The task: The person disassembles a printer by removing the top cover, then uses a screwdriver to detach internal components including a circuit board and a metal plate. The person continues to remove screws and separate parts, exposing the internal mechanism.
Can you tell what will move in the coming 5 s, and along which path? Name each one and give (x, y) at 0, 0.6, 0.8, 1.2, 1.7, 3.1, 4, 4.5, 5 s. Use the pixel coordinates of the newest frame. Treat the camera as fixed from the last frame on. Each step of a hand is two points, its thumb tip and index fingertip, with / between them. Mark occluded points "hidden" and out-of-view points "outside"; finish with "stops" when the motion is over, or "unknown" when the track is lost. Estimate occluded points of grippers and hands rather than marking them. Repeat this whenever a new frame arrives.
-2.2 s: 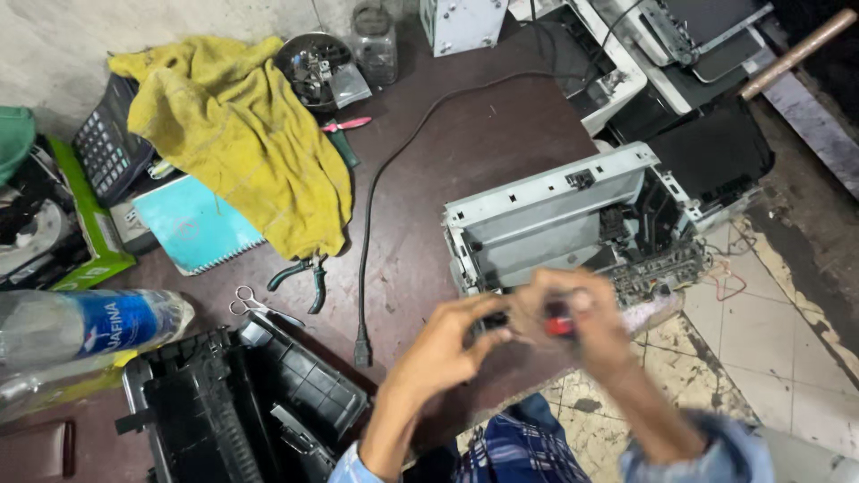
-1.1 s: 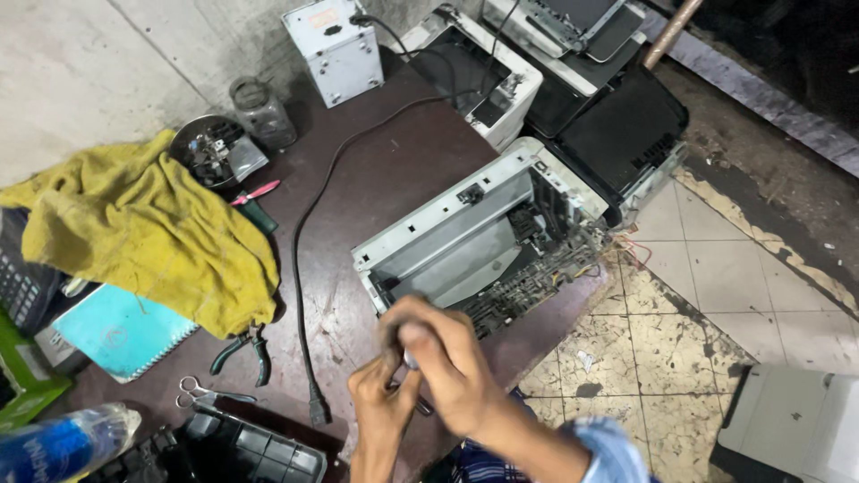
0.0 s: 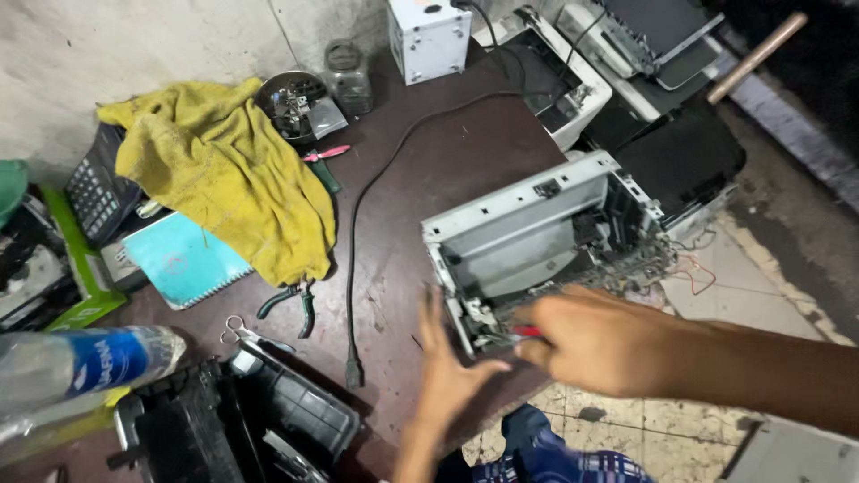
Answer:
red-handled screwdriver: (526, 333) (542, 339) (538, 338) (526, 337) (508, 335) (484, 267) (485, 250) (497, 251) (508, 237)
grey metal printer chassis: (540, 248) (498, 245) (493, 240) (516, 227) (530, 231) stops
left hand: (510, 368)/(431, 284) (492, 339)/(415, 288) (485, 337)/(407, 286) (482, 346)/(423, 276) (477, 354)/(487, 332) (484, 314)/(467, 297) (461, 357)/(458, 342) (463, 337)/(465, 323) (456, 345)/(459, 330)
right hand: (531, 338)/(523, 314) (519, 355)/(531, 340) (519, 345)/(522, 328) (404, 331)/(412, 309) (474, 331)/(482, 302) (479, 311)/(477, 295) (493, 301)/(490, 267) (477, 292)/(477, 272) (482, 281)/(484, 266)

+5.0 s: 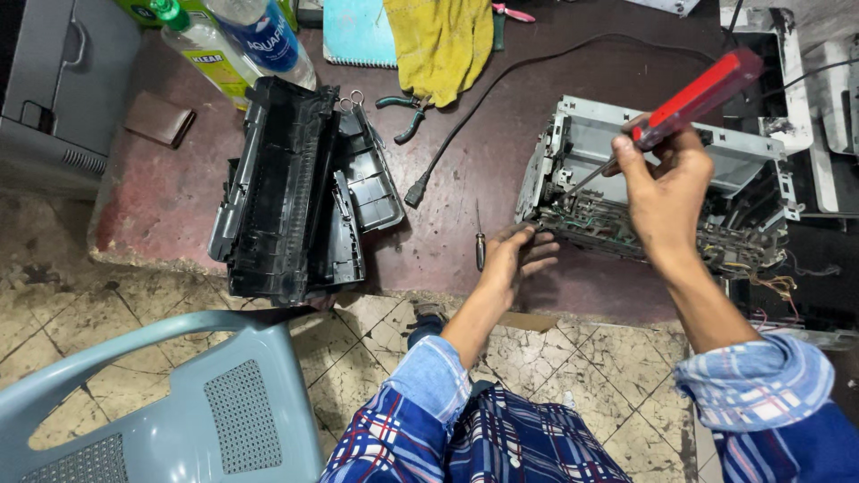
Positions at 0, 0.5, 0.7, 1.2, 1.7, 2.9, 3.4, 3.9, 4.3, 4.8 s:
red-handled screwdriver: (671, 117) (680, 180) (691, 224) (622, 301) (636, 288) stops
grey metal printer chassis: (658, 185) (658, 185) (658, 185) (658, 185) (658, 185) (656, 194) (665, 209) (649, 220) (650, 218) (664, 208)
long dark fuser assembly: (644, 231) (644, 231) (644, 231) (644, 231) (644, 231) (663, 244) (684, 257) (671, 264) (662, 264) (660, 261)
left hand: (526, 230)/(535, 225) (528, 242)/(538, 242) (515, 254)/(517, 251) (471, 222)/(469, 209) (634, 266)/(718, 190) (626, 257)/(666, 211) (643, 279)/(674, 225) (672, 288)/(719, 238) (672, 284)/(713, 251) (672, 271)/(703, 249)
right hand: (619, 138)/(631, 128) (626, 194)/(636, 182) (639, 227)/(651, 215) (606, 288)/(607, 291) (637, 293)/(632, 284) (788, 253)/(763, 225) (778, 271)/(755, 235) (752, 284)/(724, 252) (764, 291)/(722, 260) (758, 274)/(721, 217)

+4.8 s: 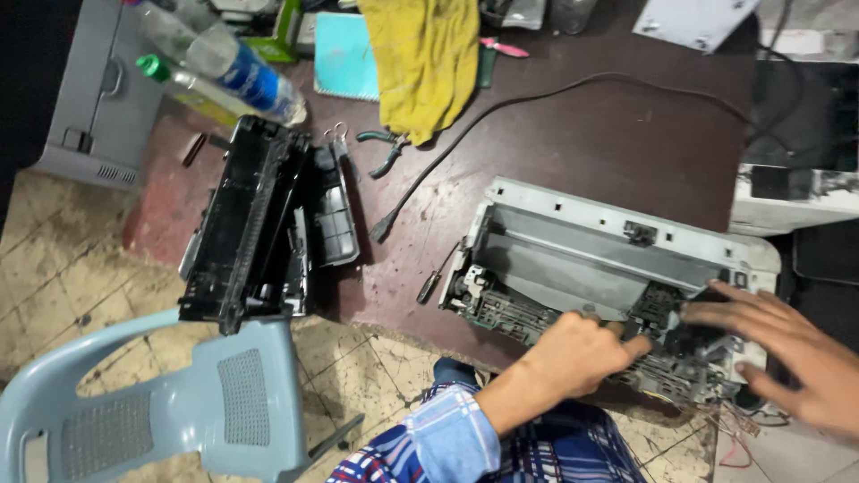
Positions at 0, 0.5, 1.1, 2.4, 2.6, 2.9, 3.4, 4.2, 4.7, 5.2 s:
grey metal printer chassis: (611, 282) (578, 273) (573, 283) (591, 287) (584, 291) stops
long dark fuser assembly: (591, 346) (560, 334) (555, 345) (586, 351) (579, 345) (576, 346) (567, 341) (558, 333) stops
left hand: (602, 360)/(639, 341) (571, 354)/(610, 334) (556, 366)/(615, 334) (580, 386)/(618, 319) (589, 383)/(609, 326) (592, 389)/(610, 332) (588, 382)/(606, 331) (589, 382)/(605, 329) stops
right hand: (713, 374)/(673, 302) (697, 412)/(660, 319) (714, 421)/(675, 332) (662, 420)/(677, 412) (679, 425)/(679, 418) (647, 404)/(640, 402) (616, 421)/(621, 408) (680, 375)/(665, 377) (647, 389)/(676, 372) (647, 382)/(647, 387)

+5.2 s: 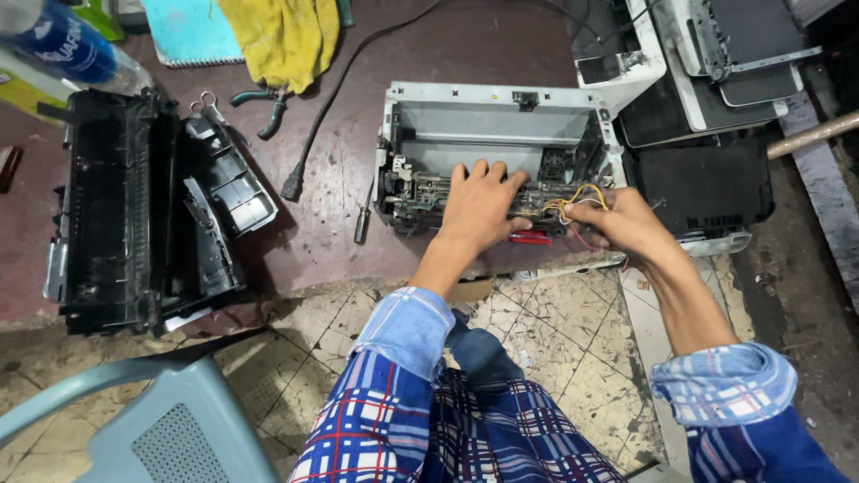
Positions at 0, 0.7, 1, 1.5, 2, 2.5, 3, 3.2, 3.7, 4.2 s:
long dark fuser assembly: (490, 203) (487, 205) (488, 206) (486, 203) (488, 207) (496, 210) (511, 209) (504, 202) (538, 209) (560, 220)
left hand: (524, 228)/(521, 179) (520, 228)/(518, 180) (521, 231)/(519, 181) (520, 229)/(519, 180) (508, 230)/(522, 182) (489, 225)/(525, 171) (503, 239)/(524, 193) (506, 249)/(529, 197) (528, 240)/(540, 189) (556, 218)/(575, 185)
right hand: (567, 213)/(568, 221) (586, 218)/(576, 215) (559, 172)/(592, 142) (561, 203)/(563, 192) (539, 288)/(538, 275) (531, 271)/(548, 246) (560, 248)/(564, 169) (569, 260)/(575, 185) (589, 243)/(586, 181) (637, 240)/(622, 198)

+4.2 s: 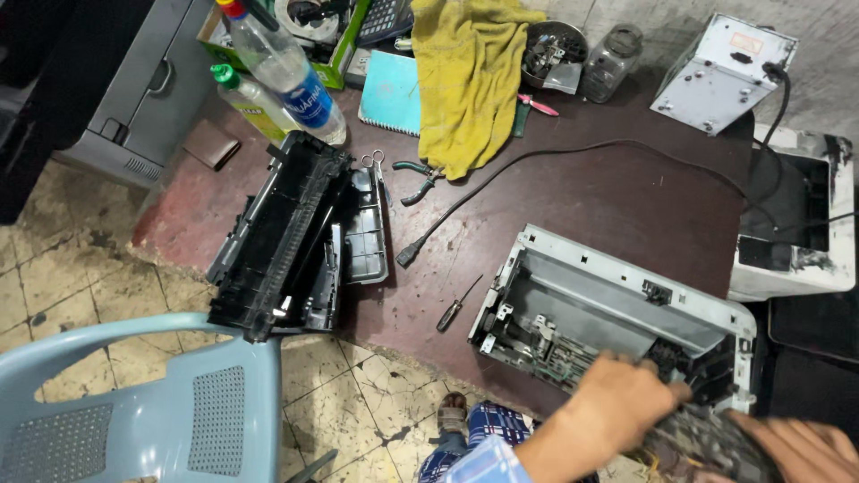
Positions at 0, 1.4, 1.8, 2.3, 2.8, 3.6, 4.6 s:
grey metal printer chassis: (617, 329) (614, 345) (592, 349) (578, 373) (594, 349) (613, 357) (613, 357)
long dark fuser assembly: (651, 409) (606, 217) stops
small black-handled screwdriver: (454, 310) hidden hidden hidden hidden (456, 331) (432, 334)
left hand: (645, 418)/(681, 396) (594, 311)/(579, 294) (530, 350)/(486, 331) (607, 296)/(596, 263) (654, 326)/(669, 274) (456, 339)/(444, 322) (434, 347)/(422, 329)
right hand: (738, 467)/(738, 410) (674, 339)/(693, 294) (682, 368)/(712, 334) outside/(546, 462) (442, 421)/(476, 376) (487, 444)/(483, 413) (496, 433)/(508, 394)

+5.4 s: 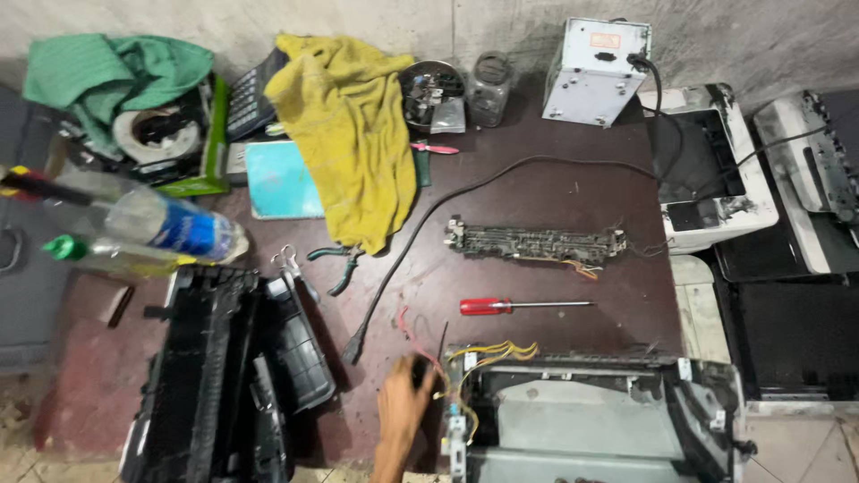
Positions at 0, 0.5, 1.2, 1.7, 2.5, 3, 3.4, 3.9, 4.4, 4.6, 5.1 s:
red-handled screwdriver: (499, 306) (474, 305) outside outside outside outside outside outside outside outside outside
grey metal printer chassis: (593, 419) (561, 401) (587, 395) stops
left hand: (431, 368)/(414, 360) (448, 308)/(444, 294) outside outside (469, 478)/(465, 464) outside/(466, 470) (475, 476)/(468, 464) (478, 476)/(470, 460) (485, 482)/(477, 473) outside outside/(473, 482)
right hand: (562, 481)/(555, 450) outside/(538, 441) outside outside outside outside outside outside outside outside outside

